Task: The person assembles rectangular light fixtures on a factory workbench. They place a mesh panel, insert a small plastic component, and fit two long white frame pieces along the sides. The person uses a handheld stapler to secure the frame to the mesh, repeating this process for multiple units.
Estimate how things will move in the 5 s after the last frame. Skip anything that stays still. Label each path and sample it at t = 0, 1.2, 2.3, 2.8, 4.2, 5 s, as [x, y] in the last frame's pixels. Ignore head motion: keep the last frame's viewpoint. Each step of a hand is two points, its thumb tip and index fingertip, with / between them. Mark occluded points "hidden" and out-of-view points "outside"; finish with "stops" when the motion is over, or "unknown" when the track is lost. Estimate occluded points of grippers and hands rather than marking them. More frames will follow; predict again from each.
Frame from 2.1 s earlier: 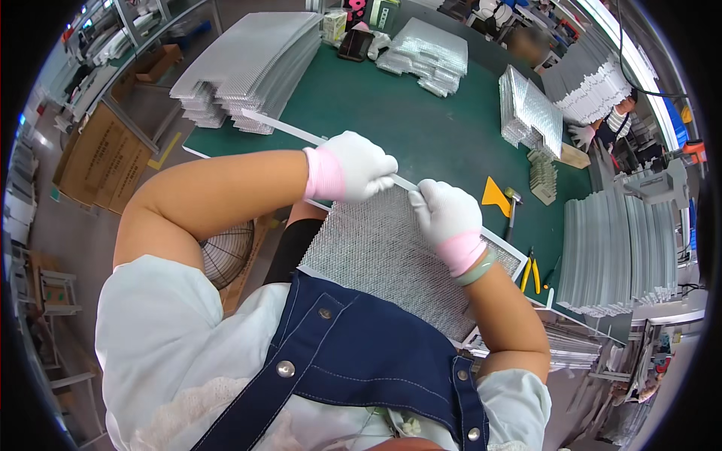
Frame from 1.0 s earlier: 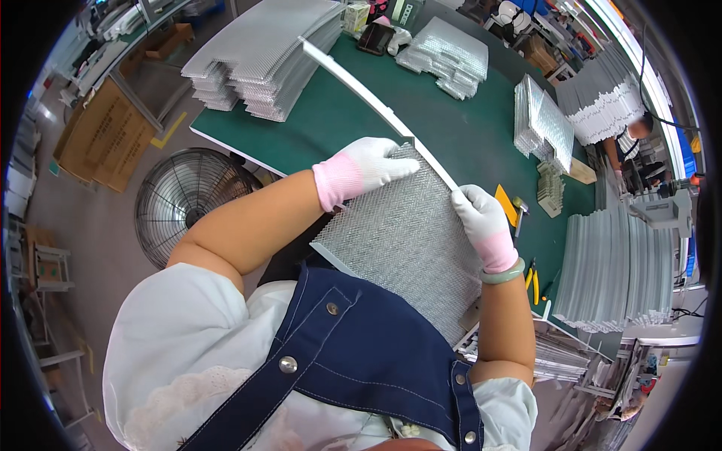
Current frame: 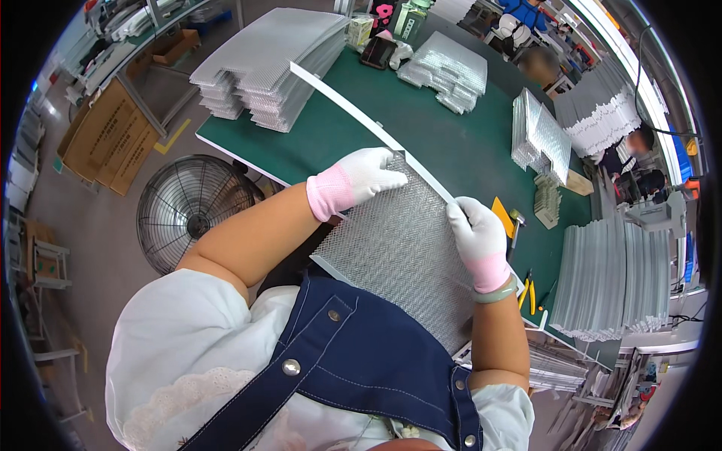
metal-framed mesh filter panel: [402, 242] [505, 197] [509, 157] [521, 157] [538, 225] [473, 235]
left hand: [402, 181]/[403, 178] [431, 187]/[440, 177] [424, 181]/[422, 170] [531, 109]/[526, 104] [547, 195]/[549, 180] [485, 181]/[483, 164]
right hand: [450, 206]/[452, 207] [490, 218]/[498, 201] [464, 228]/[466, 218] [565, 184]/[565, 162] [595, 248]/[609, 216] [525, 225]/[525, 204]

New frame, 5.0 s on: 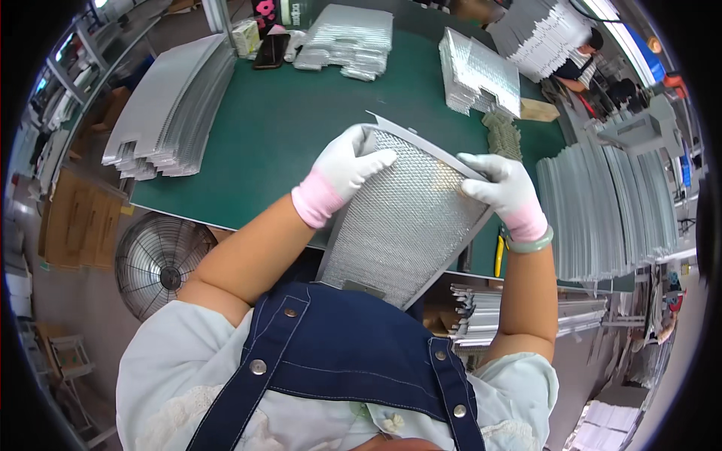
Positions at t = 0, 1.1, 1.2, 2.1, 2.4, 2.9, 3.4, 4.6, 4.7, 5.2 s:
metal-framed mesh filter panel: [400, 216] [400, 217] [400, 218] [458, 200] [379, 102] [368, 123] [381, 112] [427, 104] [411, 104] [405, 115]
small hammer with black handle: [466, 257] hidden hidden hidden hidden [471, 204] [547, 183] [488, 220] stops
orange power screwdriver with gray screw feeder: [649, 122] [649, 122] [649, 122] [649, 122] [649, 122] [649, 122] hidden [653, 110] [636, 88] [599, 107]
left hand: [392, 153]/[390, 132] [390, 154]/[388, 121] [390, 153]/[386, 123] [418, 194]/[426, 128] [468, 171]/[494, 142] [450, 214]/[437, 181] [458, 216]/[442, 175] [457, 233]/[454, 204] [459, 215]/[452, 186] [486, 200]/[487, 175]
right hand: [464, 186]/[460, 159] [471, 190]/[469, 167] [470, 189]/[469, 166] [508, 173]/[512, 157] [489, 195]/[487, 176] [460, 209]/[477, 210] [553, 204]/[552, 175] [652, 103]/[648, 91] [661, 80]/[652, 70] [634, 95]/[647, 78]

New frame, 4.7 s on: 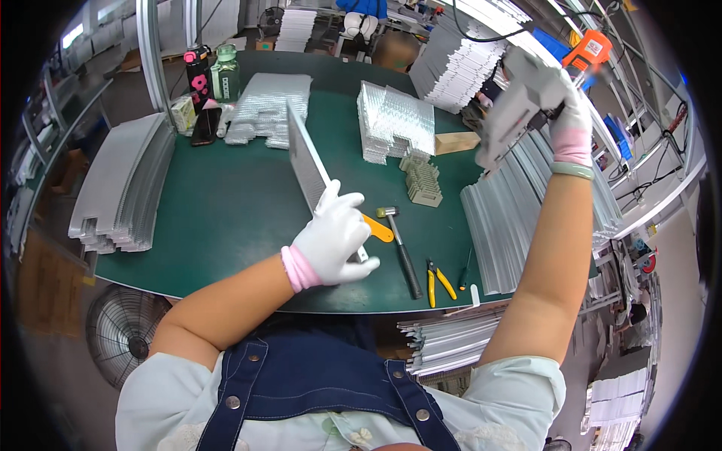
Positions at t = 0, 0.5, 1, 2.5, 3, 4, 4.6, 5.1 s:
metal-framed mesh filter panel: [314, 175] [309, 186] [310, 182] [289, 223] [274, 255] [375, 336] [385, 307] [382, 308]
orange power screwdriver with gray screw feeder: [532, 96] [463, 139] [478, 146] [464, 150] [465, 175] [420, 201] [505, 192] [507, 167]
left hand: [370, 263]/[360, 239] [391, 246]/[389, 224] [394, 244]/[390, 226] [356, 292]/[363, 264] [263, 206]/[254, 184] [336, 341]/[333, 334] [364, 292]/[358, 282] [369, 284]/[362, 278]
right hand: [565, 74]/[555, 68] [514, 109]/[529, 85] [507, 121]/[528, 96] [536, 112]/[530, 116] [523, 145]/[520, 146] [480, 172]/[483, 166] [606, 177]/[593, 143] [583, 159]/[578, 131]

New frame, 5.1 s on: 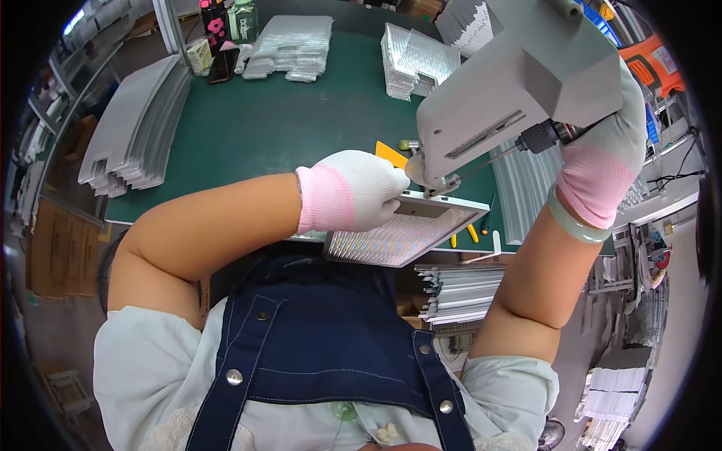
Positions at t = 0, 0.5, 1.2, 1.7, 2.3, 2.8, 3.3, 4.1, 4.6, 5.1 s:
metal-framed mesh filter panel: [400, 229] [402, 236] [400, 234] [396, 155] [544, 111] hidden hidden hidden hidden hidden
orange power screwdriver with gray screw feeder: [530, 90] [494, 92] [454, 85] [511, 49] [549, 70] [577, 89] stops
fine notched mesh sheet: [124, 115] [124, 115] [124, 115] [124, 115] [124, 115] [124, 115] [124, 115] [96, 82] [286, 140] [305, 174]
left hand: [387, 200]/[379, 195] [395, 211]/[391, 197] [393, 205]/[395, 192] [275, 151]/[300, 117] [373, 232]/[424, 195] [220, 149]/[223, 111] [77, 157]/[65, 158] [73, 155]/[76, 144] [243, 198]/[223, 176] [254, 63]/[247, 63]
right hand: [607, 79]/[599, 53] [536, 45]/[521, 32] [526, 71]/[521, 53] [563, 38]/[566, 38] [619, 244]/[629, 223] [646, 167]/[646, 166] [565, 139]/[592, 128] [319, 227]/[320, 209] [335, 211]/[351, 185] [329, 149]/[333, 142]

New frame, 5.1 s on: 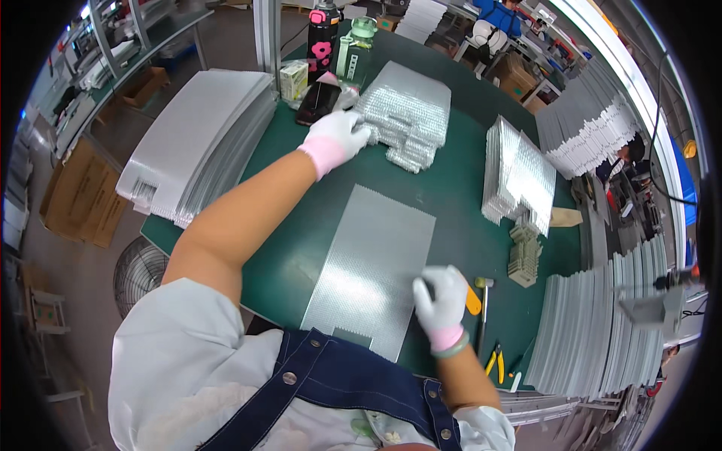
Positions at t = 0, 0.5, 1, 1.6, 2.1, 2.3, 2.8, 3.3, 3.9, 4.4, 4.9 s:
shiny notched mesh sheet: [404, 107] [406, 105] [431, 57] [412, 240] [379, 270] stops
shiny notched mesh sheet: [525, 173] [525, 173] [525, 173] [525, 173] [525, 173] [525, 173] [525, 173] [525, 173] [525, 173] [524, 168] [556, 169]
left hand: [366, 130]/[356, 122] [375, 106]/[362, 102] [380, 57]/[388, 43] [347, 272]/[341, 240] [337, 295]/[324, 267] [336, 292]/[323, 266] [331, 291]/[321, 268] [328, 291]/[316, 261] [355, 277]/[358, 247] [356, 292]/[363, 258] [356, 296]/[363, 261]
right hand: [419, 283]/[426, 277] [435, 125]/[453, 120] [470, 103]/[475, 96] [415, 307]/[447, 292] [394, 319]/[429, 305] [393, 317]/[429, 303] [392, 316]/[427, 301] [391, 318]/[428, 306] [382, 315]/[408, 289] [540, 195]/[554, 203] [584, 205]/[584, 204]

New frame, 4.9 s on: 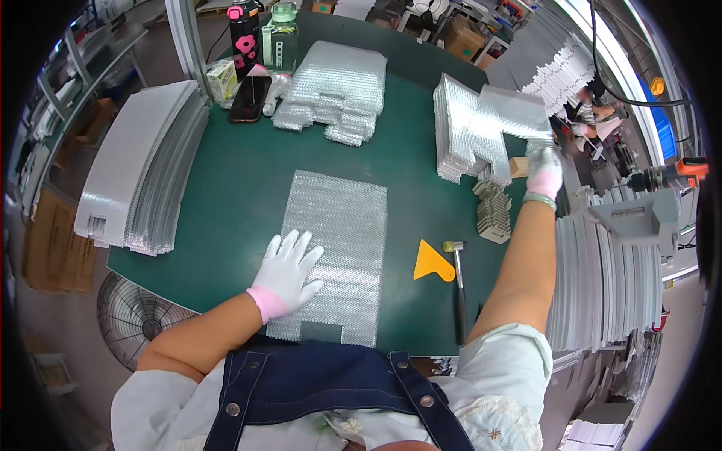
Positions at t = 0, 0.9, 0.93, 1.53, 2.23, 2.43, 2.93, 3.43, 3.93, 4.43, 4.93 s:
shiny notched mesh sheet: [510, 116] [343, 241] [342, 240] [333, 258] [331, 254] [331, 256] [332, 256] [343, 238] [341, 240] stops
left hand: [318, 285]/[318, 248] [292, 285]/[273, 250] [294, 284]/[273, 249] [300, 275]/[273, 248] [293, 279]/[272, 265] [293, 280]/[273, 267] [293, 280]/[274, 268] [303, 251]/[284, 242] [306, 274]/[286, 249] [304, 275]/[284, 253] [310, 331]/[296, 316]
right hand: [546, 147]/[546, 147] [373, 322]/[392, 306] [371, 322]/[392, 306] [375, 314]/[383, 315] [372, 309]/[383, 316] [371, 311]/[383, 317] [371, 311]/[383, 316] [377, 292]/[390, 299] [370, 293]/[394, 293] [363, 302]/[391, 296] [374, 303]/[379, 287]

